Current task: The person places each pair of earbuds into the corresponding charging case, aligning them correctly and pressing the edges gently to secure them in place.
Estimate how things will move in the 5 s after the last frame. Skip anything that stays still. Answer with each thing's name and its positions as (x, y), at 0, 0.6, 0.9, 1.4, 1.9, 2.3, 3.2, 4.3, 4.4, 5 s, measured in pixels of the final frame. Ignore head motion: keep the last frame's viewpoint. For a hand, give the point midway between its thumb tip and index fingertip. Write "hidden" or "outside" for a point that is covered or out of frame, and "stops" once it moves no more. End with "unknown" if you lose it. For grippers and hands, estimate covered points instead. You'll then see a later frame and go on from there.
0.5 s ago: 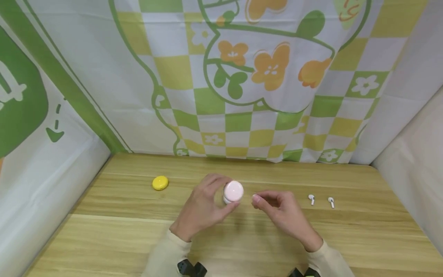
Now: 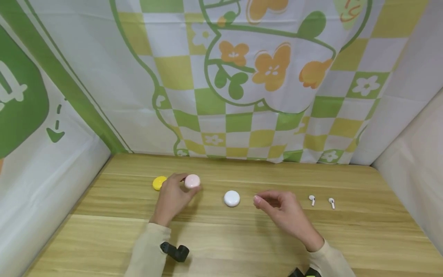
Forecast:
white round earbud case: (232, 199) (232, 199) (232, 199) (232, 199) (232, 199) (232, 199) (248, 196) (249, 200) (248, 200) (245, 199)
left hand: (191, 182) (187, 186) (186, 186) (191, 177) (203, 177) (204, 177) (216, 184) (239, 200) (238, 200) (235, 198)
right hand: (247, 197) (246, 197) (246, 198) (244, 202) (232, 200) (225, 199) (240, 197) stops

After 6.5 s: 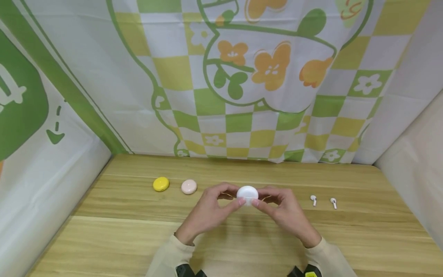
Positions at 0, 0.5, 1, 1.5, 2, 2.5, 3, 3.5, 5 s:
white round earbud case: (247, 195) (247, 194) (247, 195) (249, 200) (252, 200) (252, 201) (247, 197) (242, 192) (242, 187)
left hand: (239, 195) (239, 195) (239, 197) (241, 202) (241, 205) (243, 206) (238, 201) (233, 196) (232, 192)
right hand: (244, 197) (244, 197) (244, 197) (246, 199) (250, 196) (249, 196) (263, 187) (297, 185) (304, 193)

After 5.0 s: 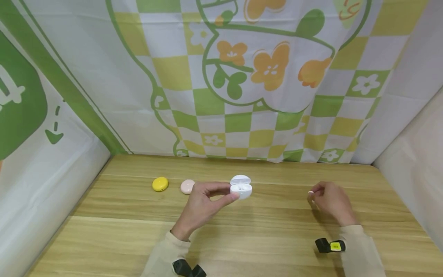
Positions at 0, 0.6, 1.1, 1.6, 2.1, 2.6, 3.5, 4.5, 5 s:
white round earbud case: (241, 187) (242, 188) (243, 189) (245, 192) (250, 197) (250, 199) (249, 200) (244, 190) (243, 188)
white earbud: (311, 193) (305, 181) (296, 180) (284, 185) (267, 191) (257, 194) (247, 200) (240, 189) (239, 187)
left hand: (231, 192) (232, 193) (234, 193) (236, 196) (241, 200) (243, 202) (244, 202) (235, 192) (233, 190)
right hand: (303, 192) (295, 178) (285, 179) (275, 184) (258, 190) (250, 193) (245, 198) (274, 182) (305, 187)

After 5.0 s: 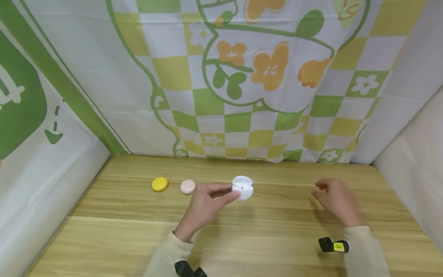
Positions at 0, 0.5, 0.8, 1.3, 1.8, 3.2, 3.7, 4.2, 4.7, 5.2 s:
white earbud: (332, 200) (331, 200) (330, 200) (325, 194) (311, 182) (269, 185) (262, 187) (255, 193) (253, 191) (253, 189)
right hand: (304, 187) (322, 197) (323, 199) (316, 194) (299, 182) (266, 184) (257, 186) (251, 191) (254, 187) (246, 197)

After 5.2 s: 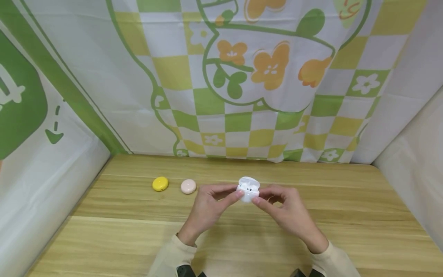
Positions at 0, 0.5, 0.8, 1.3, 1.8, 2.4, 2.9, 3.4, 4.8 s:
white round earbud case: (248, 190) (249, 190) (249, 190) (255, 197) (254, 196) (254, 197) (251, 197) (250, 194) (228, 191)
white earbud: (244, 187) (244, 187) (245, 188) (250, 194) (250, 194) hidden hidden hidden hidden
white earbud: (253, 189) (253, 188) (254, 189) (259, 196) (259, 195) hidden hidden hidden hidden
left hand: (237, 190) (238, 192) (239, 191) (243, 196) (243, 197) (242, 196) (241, 195) (240, 192) (225, 192)
right hand: (246, 196) (248, 195) (250, 193) (256, 191) (253, 190) (252, 190) (250, 192) (248, 195) (252, 196)

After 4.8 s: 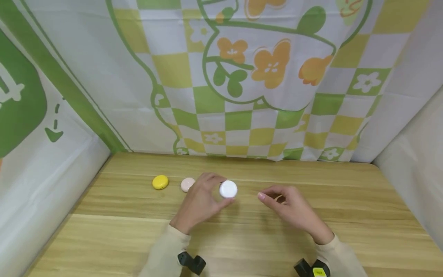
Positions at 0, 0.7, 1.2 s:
white round earbud case: (228, 189) (210, 186) hidden
left hand: (225, 191) (206, 188) unknown
right hand: (252, 195) (251, 205) unknown

